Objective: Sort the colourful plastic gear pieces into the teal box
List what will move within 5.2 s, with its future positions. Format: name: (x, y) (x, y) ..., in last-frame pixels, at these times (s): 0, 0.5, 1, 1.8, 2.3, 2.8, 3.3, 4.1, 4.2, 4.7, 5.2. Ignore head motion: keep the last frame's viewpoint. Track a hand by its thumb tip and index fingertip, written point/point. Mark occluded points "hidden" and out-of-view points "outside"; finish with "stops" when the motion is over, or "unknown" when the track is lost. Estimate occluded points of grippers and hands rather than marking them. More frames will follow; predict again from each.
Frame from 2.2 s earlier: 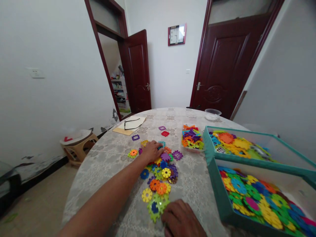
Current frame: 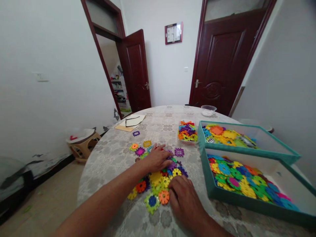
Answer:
purple hollow square gear frame: (136, 133) (136, 133) (134, 142) (128, 163) stops
red square gear piece: (163, 144) (159, 149) stops
solid purple square gear piece: (170, 165) (170, 165) (170, 165) (170, 165) (170, 165) (170, 165) (176, 165) (163, 180) (160, 180) (148, 173) (147, 180)
dark red gear piece: (142, 174) (142, 174) (142, 174) (142, 174) (146, 173) (151, 173) stops
left hand: (172, 163)/(175, 158) (145, 146)/(146, 140) unknown
right hand: (174, 191)/(170, 193) (174, 192)/(170, 196) (172, 192)/(170, 195) (167, 198)/(167, 192) (172, 188)/(170, 187) (171, 195)/(168, 188) (176, 170)/(176, 163) (165, 180)/(163, 182) (170, 177)/(167, 175) (178, 175)/(178, 162) (159, 193)/(154, 174)

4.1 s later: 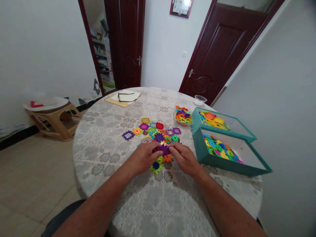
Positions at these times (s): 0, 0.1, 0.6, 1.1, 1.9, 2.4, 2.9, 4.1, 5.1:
solid purple square gear piece: (164, 149) (161, 150) (149, 145) (149, 149) (150, 148) (150, 149) (150, 145) (212, 118) (212, 118)
solid yellow square gear piece: (163, 143) (163, 143) (163, 143) (163, 143) (162, 147) (166, 142) (156, 151) hidden hidden
left hand: (161, 152)/(162, 151) (158, 150)/(158, 154) (148, 149)/(150, 140) (152, 151)/(153, 144) (150, 151)/(150, 145) (150, 149)/(149, 142) (155, 150)/(153, 142) (121, 139)/(122, 134) (123, 141)/(127, 134)
right hand: (172, 148)/(167, 150) (174, 147)/(170, 146) (178, 146)/(177, 137) (166, 158)/(163, 143) (164, 154)/(163, 142) (168, 149)/(168, 143) (160, 158)/(158, 151) (221, 118)/(222, 115) (177, 146)/(173, 140)

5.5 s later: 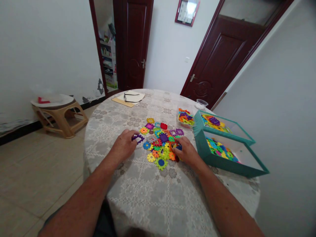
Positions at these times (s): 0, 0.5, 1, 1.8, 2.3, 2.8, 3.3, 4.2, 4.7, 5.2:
purple hollow square gear frame: (138, 138) (143, 142) (147, 147) (148, 148) (155, 151) hidden hidden hidden hidden hidden
orange hollow square gear frame: hidden (171, 147) (166, 150) (168, 148) (158, 152) (188, 137) (211, 118) hidden hidden hidden
dark red gear piece: (157, 143) (157, 143) (157, 143) (157, 143) (157, 143) (157, 143) (157, 143) (158, 143) (162, 142) (166, 140)
left hand: (135, 140)/(139, 135) (147, 143)/(145, 145) (150, 146)/(148, 149) (151, 147)/(151, 150) (159, 156)/(161, 151) (155, 148)/(154, 145) (146, 141)/(145, 141) (148, 147)/(152, 140) (143, 142)/(143, 143) (141, 140)/(143, 138)
right hand: (175, 147)/(173, 140) (171, 147)/(172, 150) (169, 151)/(169, 153) (169, 149)/(169, 150) (158, 154)/(159, 150) (189, 139)/(188, 134) (211, 118)/(214, 116) (162, 149)/(158, 141) (168, 143)/(165, 142) (167, 139)/(166, 137)

